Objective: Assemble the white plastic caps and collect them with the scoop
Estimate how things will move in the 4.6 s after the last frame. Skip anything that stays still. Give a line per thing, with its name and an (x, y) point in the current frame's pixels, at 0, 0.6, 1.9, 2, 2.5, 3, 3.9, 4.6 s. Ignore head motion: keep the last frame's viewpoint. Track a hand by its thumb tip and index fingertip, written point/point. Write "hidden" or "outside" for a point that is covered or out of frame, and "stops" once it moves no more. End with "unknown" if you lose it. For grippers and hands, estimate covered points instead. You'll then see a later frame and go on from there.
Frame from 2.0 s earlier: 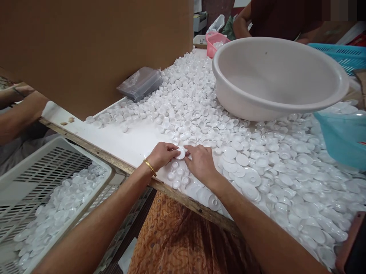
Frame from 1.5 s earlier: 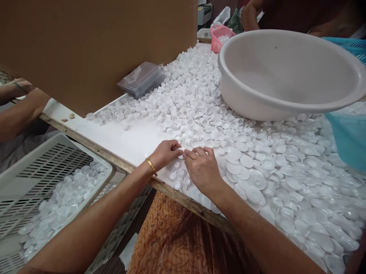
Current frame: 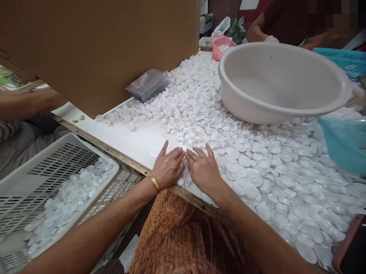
white plastic cap: hidden hidden (177, 158) (178, 158) (182, 155) (180, 158) (158, 150) (158, 150)
left hand: (184, 162)/(189, 155) (219, 185)/(214, 179) (179, 156)/(175, 156) (179, 156)/(175, 156) (183, 156)/(177, 155) (185, 156)/(178, 155) (198, 172)/(197, 172) (199, 167)/(196, 168)
right hand: (189, 162)/(183, 155) (219, 145)/(212, 139) (182, 159)/(180, 158) (184, 158)/(181, 157) (187, 159)/(182, 149) (187, 162)/(181, 161) (220, 136)/(213, 135) (200, 159)/(197, 154)

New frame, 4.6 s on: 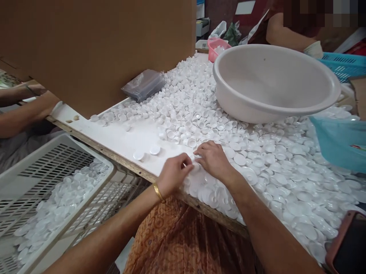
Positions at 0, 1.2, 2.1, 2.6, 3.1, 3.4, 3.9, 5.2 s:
white plastic cap: (193, 161) (180, 155) (160, 146) (149, 141) stops
white plastic cap: hidden hidden hidden hidden (185, 161) (185, 157) (187, 158) (156, 152)
left hand: (194, 166)/(191, 167) (180, 151)/(177, 150) (165, 157)/(172, 150) (215, 175)/(211, 171) (184, 159)/(182, 162) (187, 157)/(185, 158) (190, 158)/(189, 157) (207, 170)/(203, 169)
right hand: (196, 158)/(193, 154) (181, 164)/(179, 162) (216, 143)/(209, 137) (209, 148)/(202, 142) (192, 167)/(191, 161) (186, 160)/(190, 156) (188, 159)/(193, 155) (222, 138)/(217, 132)

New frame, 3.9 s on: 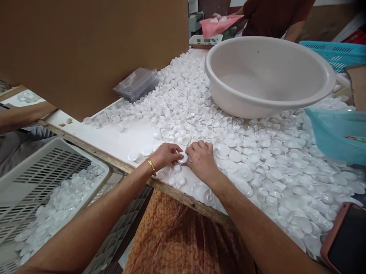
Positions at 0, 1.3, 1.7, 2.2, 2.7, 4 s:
white plastic cap: (182, 158) (150, 155) stops
white plastic cap: hidden hidden hidden (189, 153) (182, 152) (180, 150)
left hand: (184, 157)/(183, 156) (201, 169)/(197, 168) (212, 170)/(207, 160) (189, 158)/(187, 157) (182, 151)/(178, 151) (183, 151)/(178, 149)
right hand: (183, 158)/(188, 154) (215, 135)/(210, 130) (206, 147)/(203, 146) (195, 153)/(193, 149) (184, 154)/(186, 151) (185, 159)/(180, 155)

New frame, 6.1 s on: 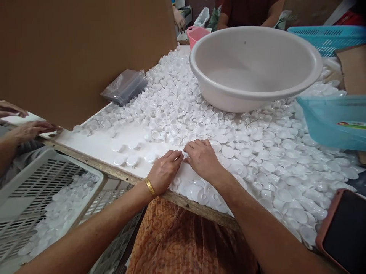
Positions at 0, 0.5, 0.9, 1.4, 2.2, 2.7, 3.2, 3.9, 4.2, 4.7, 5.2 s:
white plastic cap: (185, 155) (183, 155) (164, 158) (139, 163) stops
white plastic cap: hidden hidden hidden hidden hidden hidden (194, 179) (172, 164) stops
left hand: (181, 163)/(185, 159) (182, 166)/(185, 161) (177, 167)/(178, 159) (168, 176)/(169, 171) (170, 170)/(174, 164) (200, 194)/(199, 189) (191, 173)/(192, 178) (171, 162)/(171, 159) (171, 163)/(173, 162) (174, 172)/(178, 163) (174, 176)/(178, 166)
right hand: (186, 157)/(186, 153) (185, 157)/(183, 163) (185, 162)/(178, 158) (178, 176)/(175, 168) (192, 159)/(187, 155) (193, 161)/(187, 152) (192, 161)/(187, 154) (174, 172)/(175, 159) (174, 169)/(175, 160) (175, 165)/(176, 160) (177, 172)/(171, 168)

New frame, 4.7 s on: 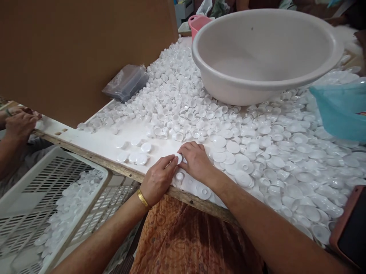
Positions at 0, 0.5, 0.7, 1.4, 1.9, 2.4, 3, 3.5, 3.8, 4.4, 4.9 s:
white plastic cap: (178, 158) (177, 159) (171, 158) (152, 154) stops
white plastic cap: hidden hidden hidden hidden (199, 186) (189, 160) (186, 157) (179, 159) (183, 156) (187, 155) (186, 154)
left hand: (176, 168)/(181, 159) (177, 172)/(180, 161) (177, 173)/(180, 160) (199, 188)/(195, 183) (193, 180)/(196, 182) (186, 170)/(191, 167) (185, 166)/(186, 164) (177, 160)/(180, 158) (183, 164)/(186, 162) (186, 165)/(190, 161) (184, 164)/(189, 160)
right hand: (177, 161)/(178, 155) (180, 168)/(173, 163) (176, 173)/(171, 163) (193, 156)/(189, 148) (186, 164)/(183, 154) (184, 163)/(183, 157) (182, 162)/(185, 157) (181, 162)/(184, 156) (182, 160)/(186, 156) (185, 158)/(187, 154) (189, 149)/(185, 149)

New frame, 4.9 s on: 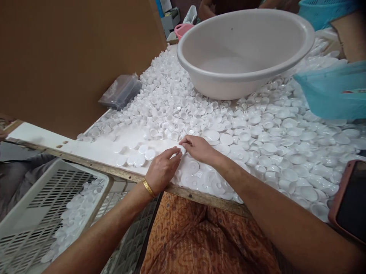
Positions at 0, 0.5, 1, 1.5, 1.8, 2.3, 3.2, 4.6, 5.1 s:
white plastic cap: (182, 150) (183, 151) (171, 154) (158, 157) stops
white plastic cap: hidden hidden hidden (194, 161) (187, 151) (189, 148) stops
left hand: (180, 159)/(185, 155) (177, 159)/(183, 154) (170, 160)/(174, 155) (196, 168)/(192, 167) (184, 150)/(186, 153) (186, 144)/(189, 146) (189, 146)/(187, 146) (192, 146)/(187, 146) (187, 156)/(190, 150)
right hand: (185, 145)/(180, 145) (183, 145)/(182, 147) (183, 144)/(180, 145) (192, 151)/(190, 146) (190, 152)/(188, 149) (193, 153)/(191, 153) (187, 146)/(187, 148) (185, 147)/(187, 149) (188, 146)/(186, 147)

